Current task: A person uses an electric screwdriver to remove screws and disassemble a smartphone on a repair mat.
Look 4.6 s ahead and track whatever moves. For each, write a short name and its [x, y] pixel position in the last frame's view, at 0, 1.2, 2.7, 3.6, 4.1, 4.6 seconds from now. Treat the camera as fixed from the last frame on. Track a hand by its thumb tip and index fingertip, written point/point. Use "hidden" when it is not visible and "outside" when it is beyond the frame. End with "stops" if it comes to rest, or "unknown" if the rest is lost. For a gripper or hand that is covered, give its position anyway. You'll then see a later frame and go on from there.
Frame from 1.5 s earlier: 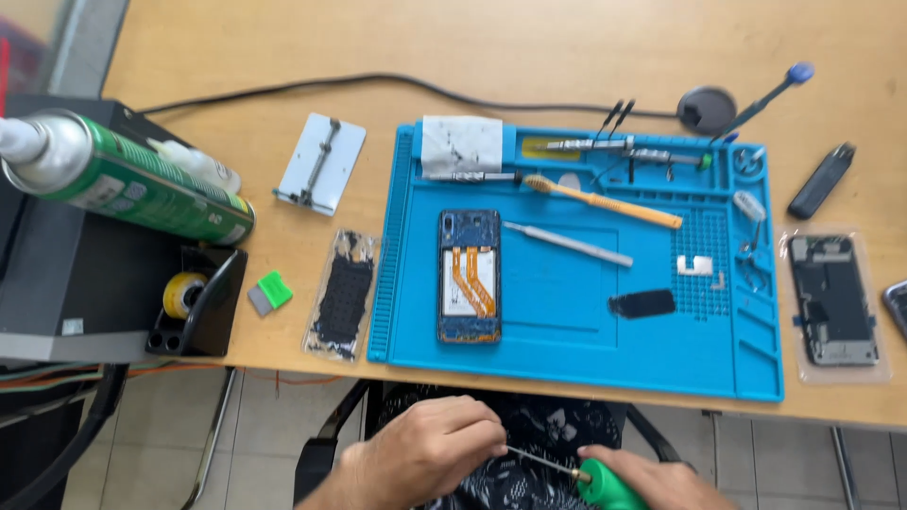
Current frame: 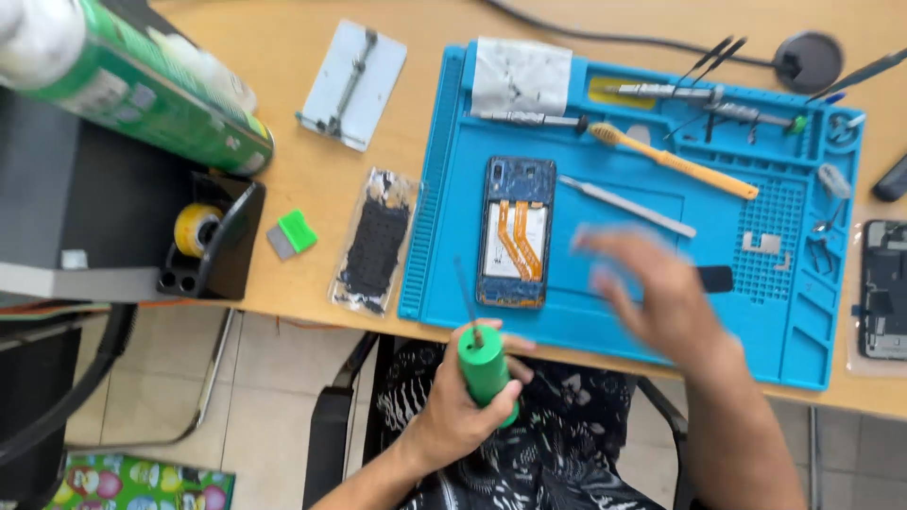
green electric screwdriver: [483, 363] [526, 360] [533, 379] [501, 347] [700, 370] [714, 397]
silver scalpel: [629, 207] [665, 294] hidden [606, 219] [632, 240] [632, 240]
left hand: [518, 387]/[503, 332] [546, 377]/[543, 331] [559, 412]/[556, 364] [523, 370]/[512, 315] [633, 284]/[644, 229] [603, 191]/[596, 195]
right hand: [591, 277]/[577, 249] [647, 294]/[632, 281] [790, 231]/[763, 222] [628, 204]/[628, 211] [704, 383]/[696, 338] [731, 414]/[739, 345]

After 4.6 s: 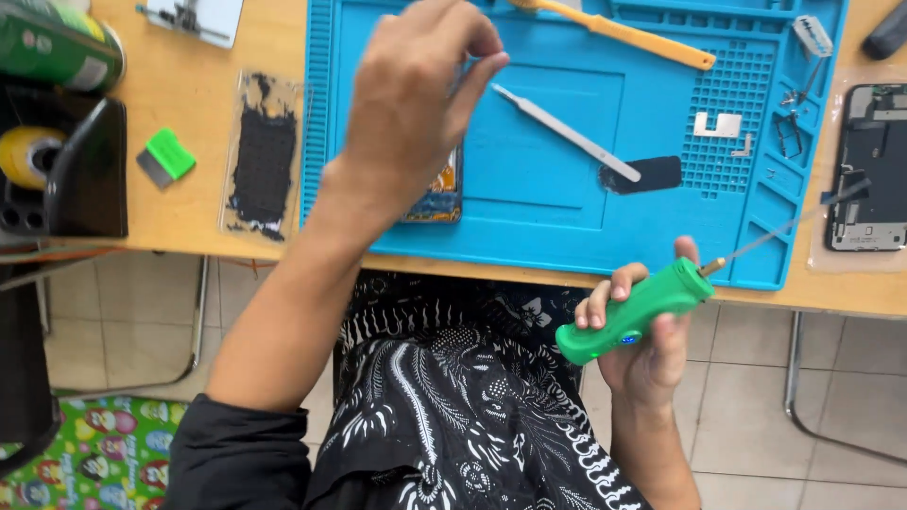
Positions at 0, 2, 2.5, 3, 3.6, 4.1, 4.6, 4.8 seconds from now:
green electric screwdriver: [646, 305] [581, 239] [584, 239] [600, 253] [656, 269] [668, 223] [659, 219] [659, 217]
opened blue smartphone with orange flex cables: [437, 181] [437, 181] [437, 181] [437, 181] [427, 145] [445, 178] stops
right hand: [659, 321]/[681, 245] [556, 259]/[581, 216] [559, 261]/[595, 226] [577, 285]/[600, 220] [620, 293]/[646, 244] [628, 247]/[667, 190] [623, 238]/[665, 194] [624, 238]/[657, 192]

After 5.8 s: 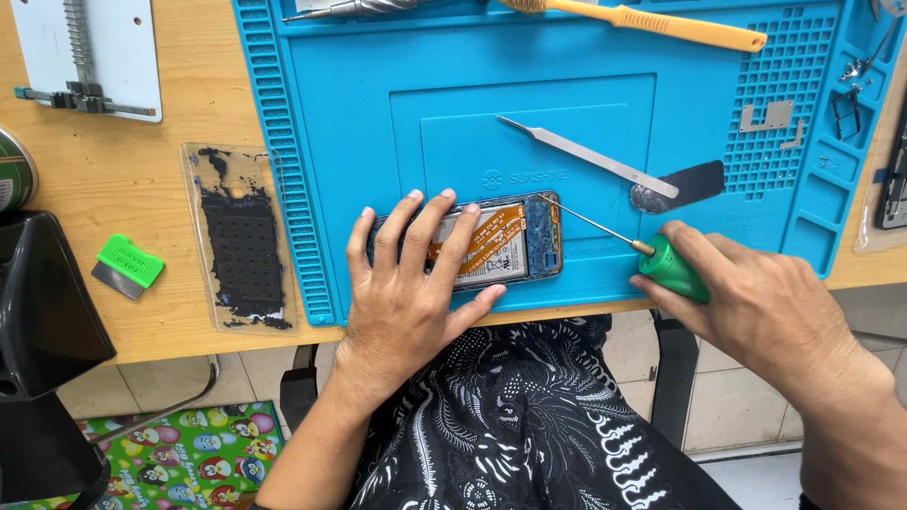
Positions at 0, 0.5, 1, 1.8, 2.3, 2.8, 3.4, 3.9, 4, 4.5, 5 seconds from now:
green electric screwdriver: [672, 268] [676, 264] [667, 271] [697, 247] [675, 247] [683, 244] [676, 242] stops
right hand: [641, 292]/[672, 234] [644, 289]/[677, 231] [635, 288]/[671, 238] [660, 269]/[700, 213] [645, 278]/[663, 198] [654, 273]/[671, 198] [648, 272]/[667, 200] [644, 269]/[665, 193] [646, 260]/[665, 192] [644, 255]/[672, 199] [641, 254]/[669, 199]

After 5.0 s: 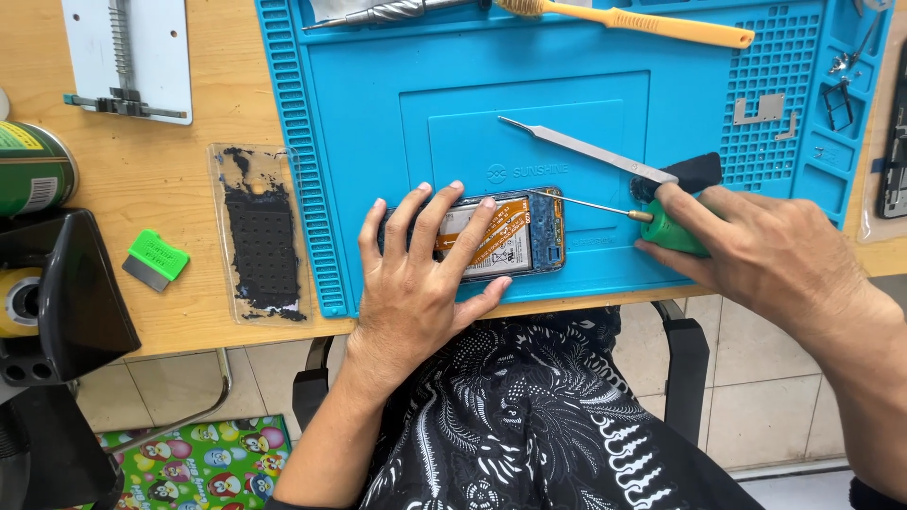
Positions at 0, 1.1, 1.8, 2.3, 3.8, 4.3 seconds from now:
green electric screwdriver: [675, 231] [663, 259] [664, 261] [667, 264] [678, 271] [669, 290]
left hand: [513, 274]/[488, 202] [627, 315]/[645, 243] [625, 298]/[637, 233] [623, 296]/[635, 233] [631, 288]/[647, 233] [620, 284]/[650, 242]
right hand: [646, 249]/[671, 194] [638, 280]/[661, 227] [637, 281]/[668, 235] [639, 282]/[674, 239] [650, 291]/[677, 238] [643, 311]/[675, 258]

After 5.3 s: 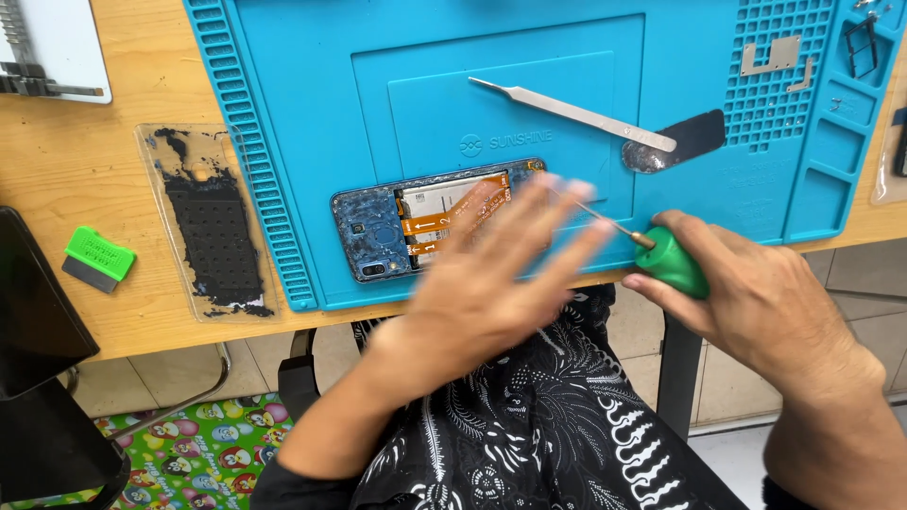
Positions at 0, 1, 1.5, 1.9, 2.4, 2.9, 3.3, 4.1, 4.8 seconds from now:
green electric screwdriver: [670, 261] [598, 228] [591, 229] [591, 227] [590, 227] [593, 231] [603, 238] [597, 236] [591, 231]
left hand: [568, 263]/[605, 225] [584, 296]/[573, 194] [577, 289]/[569, 182] [584, 291]/[573, 181] [580, 288]/[574, 179] [576, 293]/[575, 184] [583, 295]/[588, 185] [582, 289]/[586, 188] [584, 285]/[585, 183]
right hand: [633, 292]/[664, 225] [573, 246]/[613, 206] [562, 247]/[606, 201] [562, 239]/[607, 211] [564, 237]/[604, 211] [565, 246]/[598, 204] [576, 253]/[606, 205] [568, 254]/[602, 203] [565, 242]/[596, 196]

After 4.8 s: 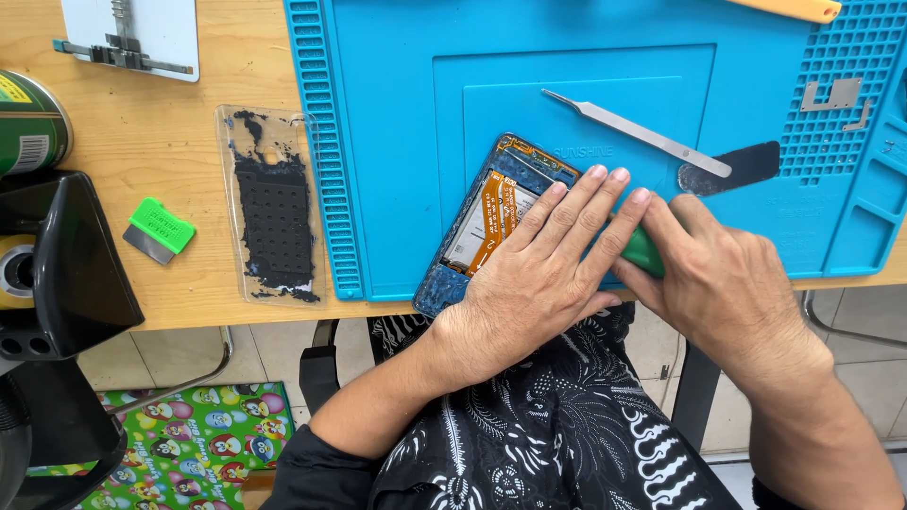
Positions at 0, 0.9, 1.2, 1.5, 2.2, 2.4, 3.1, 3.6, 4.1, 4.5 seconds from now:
green electric screwdriver: [638, 245] [659, 253] [657, 255] [654, 258] [668, 267] [666, 266] [657, 262] [656, 265] [658, 265] [695, 260]
left hand: [626, 297]/[645, 196] [622, 305]/[657, 209] [621, 307]/[652, 214] [623, 308]/[650, 214] [621, 308]/[658, 215] [620, 307]/[657, 214] [620, 305]/[658, 215] [620, 310]/[654, 219] [619, 311]/[659, 220] [572, 301]/[562, 186]
right hand: [610, 254]/[645, 211] [624, 270]/[666, 224] [622, 269]/[665, 231] [619, 274]/[662, 231] [633, 283]/[681, 241] [631, 279]/[679, 244] [628, 274]/[663, 228] [629, 275]/[664, 236] [627, 283]/[666, 234] [657, 293]/[685, 223]

